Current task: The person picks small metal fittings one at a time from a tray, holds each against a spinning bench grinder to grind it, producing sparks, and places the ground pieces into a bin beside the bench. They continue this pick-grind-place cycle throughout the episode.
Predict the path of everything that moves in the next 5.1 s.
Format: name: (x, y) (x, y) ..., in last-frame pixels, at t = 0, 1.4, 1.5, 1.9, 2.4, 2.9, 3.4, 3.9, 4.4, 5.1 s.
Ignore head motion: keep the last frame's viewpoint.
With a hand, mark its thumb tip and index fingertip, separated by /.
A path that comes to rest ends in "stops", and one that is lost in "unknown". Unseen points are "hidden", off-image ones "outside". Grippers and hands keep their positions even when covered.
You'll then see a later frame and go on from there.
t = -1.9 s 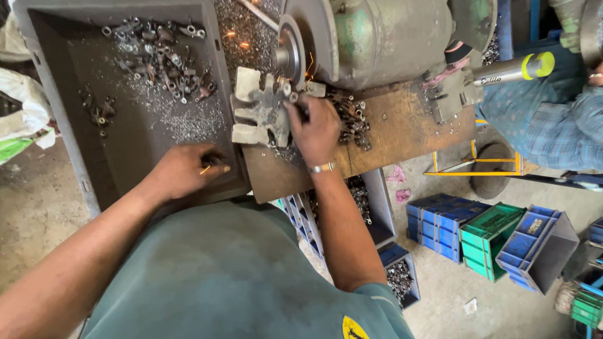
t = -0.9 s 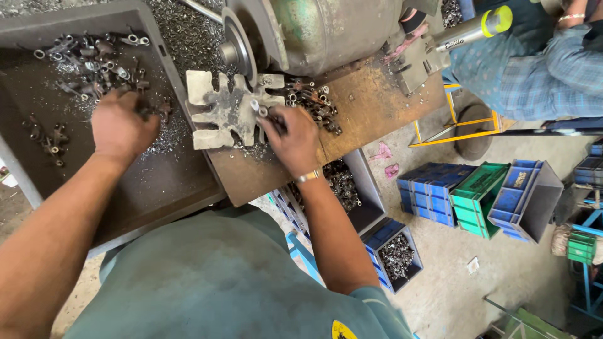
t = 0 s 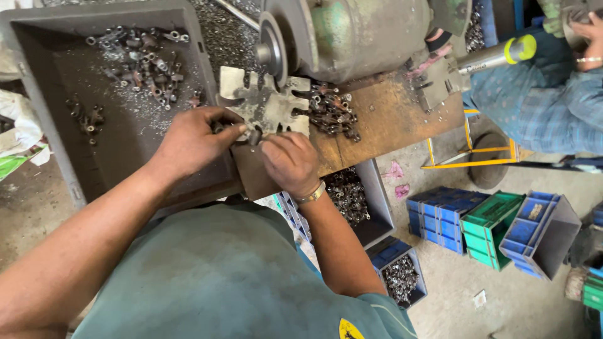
small metal fitting: (253, 136) (295, 97) (293, 94) (280, 112) (333, 126) hidden hidden hidden hidden hidden
small metal fitting: hidden hidden hidden hidden (188, 101) (270, 120) (290, 96) (269, 102) (268, 138) (331, 127)
left hand: (237, 132)/(236, 124) (222, 150)/(218, 144) (216, 154)/(205, 151) (200, 117)/(193, 103) (201, 110)/(192, 101) (237, 128)/(232, 131) (226, 146)/(222, 139) (209, 156)/(200, 146) (177, 48)/(184, 20) (192, 46)/(180, 44)
right hand: (267, 143)/(269, 140) (284, 99)/(300, 95) (283, 97)/(300, 92) (269, 109)/(283, 104) (321, 116)/(338, 112) (262, 123)/(276, 113) (280, 97)/(296, 93) (261, 104)/(277, 100) (263, 139)/(272, 137) (322, 124)/(332, 118)

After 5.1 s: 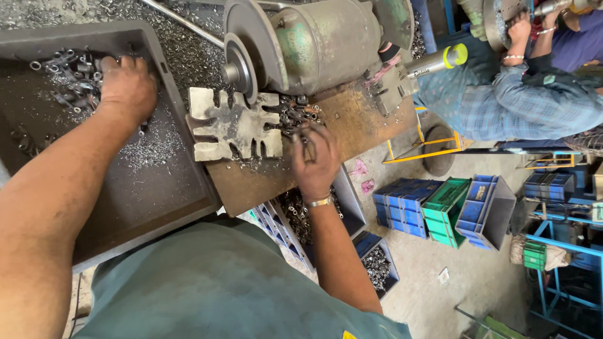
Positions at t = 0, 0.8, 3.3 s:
small metal fitting: hidden (167, 129) (212, 150)
left hand: (157, 67)/(143, 65) (183, 138)/(168, 124) (199, 154)/(197, 141)
right hand: (296, 137)/(306, 132) (242, 176)/(254, 161) (223, 170)/(227, 152)

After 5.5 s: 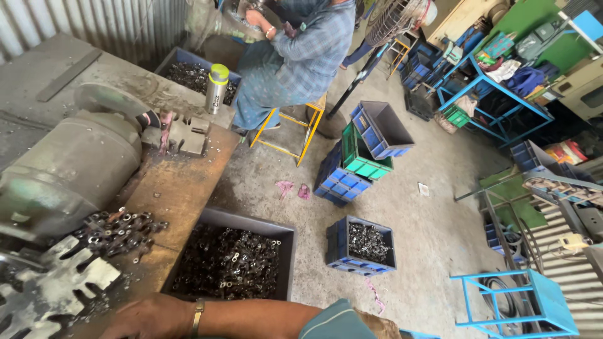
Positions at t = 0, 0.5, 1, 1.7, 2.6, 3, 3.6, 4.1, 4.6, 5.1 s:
bunch of dark metal fittings: (118, 234) (118, 234) (118, 234) (118, 234) (110, 226) (188, 246) hidden hidden hidden hidden
small metal fitting: hidden hidden hidden hidden hidden outside outside outside (82, 270) (57, 262)
right hand: outside outside (66, 275)/(64, 261) (66, 284)/(68, 267) (108, 246)/(100, 213) (183, 252)/(171, 226) (121, 252)/(111, 233) (169, 278)/(164, 262) (80, 283)/(81, 261) (50, 273)/(60, 255)

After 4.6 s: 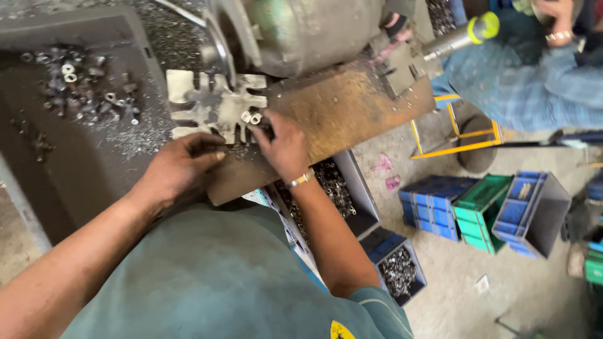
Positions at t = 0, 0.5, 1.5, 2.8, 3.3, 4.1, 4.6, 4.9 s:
small metal fitting: (256, 121) (245, 96) (247, 133) (253, 113) (230, 124) (244, 102) (246, 94) (246, 96)
left hand: (220, 157)/(224, 146) (195, 188)/(198, 182) (151, 99)/(145, 83) (223, 112)/(224, 98) (205, 124)/(203, 106) (167, 173)/(165, 163) (141, 168)/(133, 158) (56, 141)/(48, 138)
right hand: (248, 129)/(261, 113) (236, 100)/(252, 93) (255, 123)/(253, 118) (248, 112)/(250, 98) (233, 128)/(237, 112) (237, 104)/(249, 91) (238, 102)/(254, 87) (233, 99)/(251, 84)

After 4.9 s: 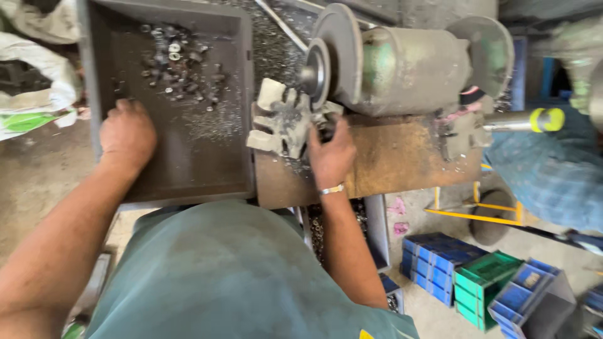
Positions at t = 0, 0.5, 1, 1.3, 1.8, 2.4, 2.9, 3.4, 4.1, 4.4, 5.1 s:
small metal fitting: (324, 124) (325, 120) (331, 142) (370, 142) (370, 142) (370, 142) (370, 142) (370, 142) hidden hidden hidden
small metal fitting: hidden hidden hidden (201, 134) (318, 136) (325, 117) (347, 141) (359, 127) hidden hidden hidden
small metal fitting: hidden hidden hidden hidden hidden hidden hidden (304, 150) (325, 118) (317, 116) hidden
left hand: (145, 110)/(137, 104) (149, 100)/(137, 101) (151, 88)/(138, 86) (211, 143)/(205, 132) (211, 109)/(199, 88) (141, 78)/(134, 75) (173, 103)/(163, 86) (264, 148)/(266, 117) (227, 172)/(225, 158) (223, 157)/(217, 142) (214, 86)/(208, 87)
right hand: (310, 122)/(330, 114) (312, 118)/(332, 120) (318, 136)/(335, 132) (296, 171)/(313, 157) (308, 133)/(324, 126) (312, 117)/(331, 117) (330, 147)/(346, 142) (292, 152)/(307, 140) (316, 120)/(332, 117) (307, 117)/(319, 116) (328, 159)/(343, 153)

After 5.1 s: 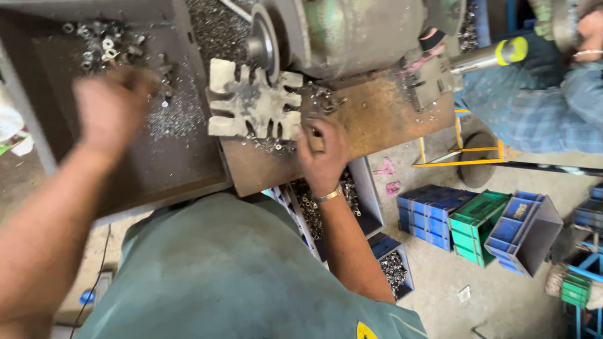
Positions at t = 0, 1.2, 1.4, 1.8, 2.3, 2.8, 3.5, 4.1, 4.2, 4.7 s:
small metal fitting: (132, 80) (282, 88) (263, 111) (298, 116) hidden hidden hidden hidden hidden hidden
small metal fitting: hidden hidden hidden hidden (241, 132) (279, 93) (276, 118) hidden hidden hidden
small metal fitting: hidden hidden hidden hidden hidden hidden hidden (204, 133) (238, 147) (280, 93)
left hand: (156, 75)/(150, 77) (191, 145)/(183, 135) (140, 83)/(118, 68) (108, 59)/(93, 54) (224, 130)/(225, 103) (213, 160)/(214, 148) (154, 113)/(128, 103) (211, 126)/(204, 134) (231, 130)/(224, 138) (224, 160)/(219, 151)
right hand: (294, 130)/(307, 120) (268, 88)/(284, 84) (258, 109)/(269, 104) (292, 118)/(302, 113) (240, 137)/(251, 126) (270, 94)/(286, 92) (268, 114)/(279, 110) (247, 155)/(263, 137) (235, 156)/(248, 137) (270, 93)/(287, 93)

